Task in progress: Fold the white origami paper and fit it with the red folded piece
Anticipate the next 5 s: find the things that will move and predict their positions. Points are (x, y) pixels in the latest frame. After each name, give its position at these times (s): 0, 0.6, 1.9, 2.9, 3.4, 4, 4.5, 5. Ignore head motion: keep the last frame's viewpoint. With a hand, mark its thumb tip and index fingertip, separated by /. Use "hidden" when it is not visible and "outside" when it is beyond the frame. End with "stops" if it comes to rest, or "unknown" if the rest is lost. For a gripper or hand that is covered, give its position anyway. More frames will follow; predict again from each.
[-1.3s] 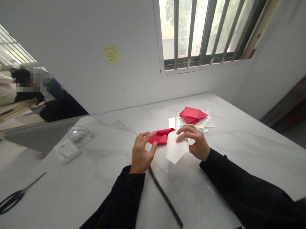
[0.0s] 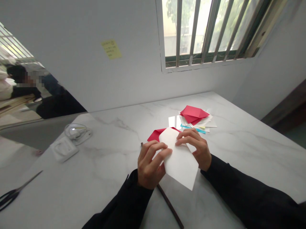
white origami paper: (179, 159) (164, 136) (164, 140) (164, 140) (164, 140) (164, 140) (166, 142) (170, 154)
small metal pin: hidden hidden (177, 144) (175, 152) (174, 152) (185, 131) hidden hidden
left hand: (168, 153)/(172, 153) (160, 140)/(157, 135) (165, 145)/(167, 142) (177, 155)/(175, 152) (176, 154)/(176, 150) (146, 136)/(142, 129) (152, 140)/(142, 126) (157, 141)/(155, 137)
right hand: (178, 147)/(177, 146) (175, 147)/(181, 127) (178, 144)/(177, 146) (176, 153)/(175, 152) (177, 150)/(176, 153) (187, 131)/(186, 133) (189, 130)/(187, 131) (185, 142)/(174, 136)

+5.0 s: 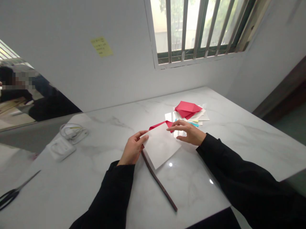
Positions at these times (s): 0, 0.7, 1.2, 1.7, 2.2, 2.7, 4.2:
white origami paper: (162, 146) (162, 144) (161, 137) (168, 133) (159, 139) (167, 136) (159, 148)
left hand: (151, 136)/(150, 133) (144, 129)/(149, 126) (159, 138)/(157, 131) (152, 132)/(153, 127) (159, 142)/(156, 130) (157, 139)/(153, 130) (153, 142)/(153, 135)
right hand: (179, 136)/(167, 131) (172, 133)/(172, 133) (168, 140)/(166, 130) (173, 132)/(174, 122) (168, 136)/(168, 130) (176, 127)/(177, 124) (174, 156)/(166, 151)

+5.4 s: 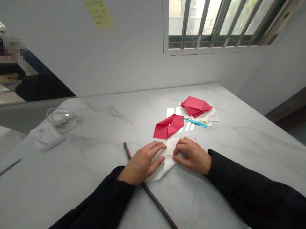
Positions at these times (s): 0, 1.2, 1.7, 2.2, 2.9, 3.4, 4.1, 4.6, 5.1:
left hand: (164, 157)/(169, 149) (152, 150)/(157, 144) (161, 156)/(166, 149) (160, 156)/(165, 149) (163, 160)/(169, 155) (163, 163)/(170, 156) (167, 153)/(164, 147) (170, 155)/(167, 149) (169, 158)/(170, 150)
right hand: (174, 158)/(175, 158) (179, 163)/(176, 165) (176, 160)/(172, 155) (182, 172)/(177, 169) (174, 160)/(173, 157) (173, 159)/(172, 157) (174, 160)/(172, 158) (175, 158)/(173, 129) (174, 158)/(174, 127)

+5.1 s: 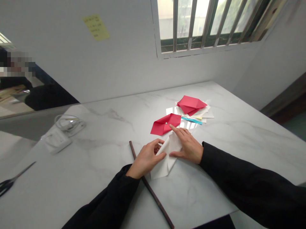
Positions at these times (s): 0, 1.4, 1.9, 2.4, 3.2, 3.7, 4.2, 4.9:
white origami paper: (167, 156) (160, 143) (159, 142) (155, 140) (157, 136) (157, 137) (157, 137) (158, 140)
small metal pin: hidden (191, 135) (183, 130) (162, 135) (159, 142) (159, 141) (159, 140) (159, 138)
left hand: (166, 154)/(167, 147) (161, 144)/(160, 133) (160, 142)/(159, 134) (157, 139)/(154, 135) (160, 142)/(159, 139) stops
right hand: (171, 154)/(169, 125) (192, 138)/(191, 134) (184, 129)/(187, 129) (163, 136)/(164, 134) (160, 141)/(160, 142) (160, 142)/(161, 142) (159, 140)/(161, 141) (159, 141)/(161, 140)

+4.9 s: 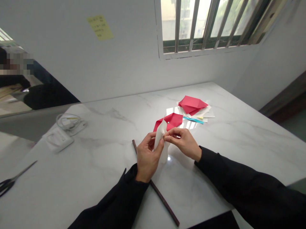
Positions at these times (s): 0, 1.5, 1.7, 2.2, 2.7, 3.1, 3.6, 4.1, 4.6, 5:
right hand: (163, 139)/(165, 138) (165, 139)/(163, 132) (165, 139)/(163, 132) (165, 139)/(164, 133) (166, 139)/(164, 133) (166, 139)/(169, 120) (168, 139)/(165, 138) (167, 141)/(168, 142) stops

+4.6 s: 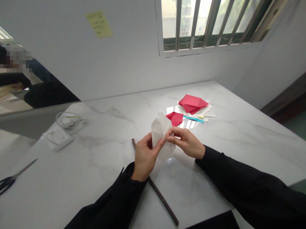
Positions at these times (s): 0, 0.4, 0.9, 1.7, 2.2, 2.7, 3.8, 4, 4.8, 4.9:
white origami paper: (163, 135) (164, 135) (163, 135) (164, 137) (163, 138) (164, 138) (158, 138) (160, 140) (164, 144) (164, 143)
small metal pin: (166, 139) (166, 139) (167, 138) hidden hidden hidden hidden (175, 139) hidden hidden
left hand: (167, 139)/(164, 136) (167, 139)/(164, 136) (167, 139)/(164, 136) (159, 134)/(161, 129) (161, 135)/(161, 128) (162, 136)/(163, 130) (161, 137)/(158, 131) (162, 139)/(160, 132) (166, 139)/(167, 136) (166, 138)/(167, 135)
right hand: (166, 139)/(167, 140) (167, 138)/(167, 139) (167, 138)/(167, 139) (171, 135)/(171, 137) (171, 137)/(170, 139) (168, 139)/(169, 141) (175, 134)/(176, 135) (178, 139)/(176, 141) (172, 139)/(173, 138) (172, 138)/(173, 138)

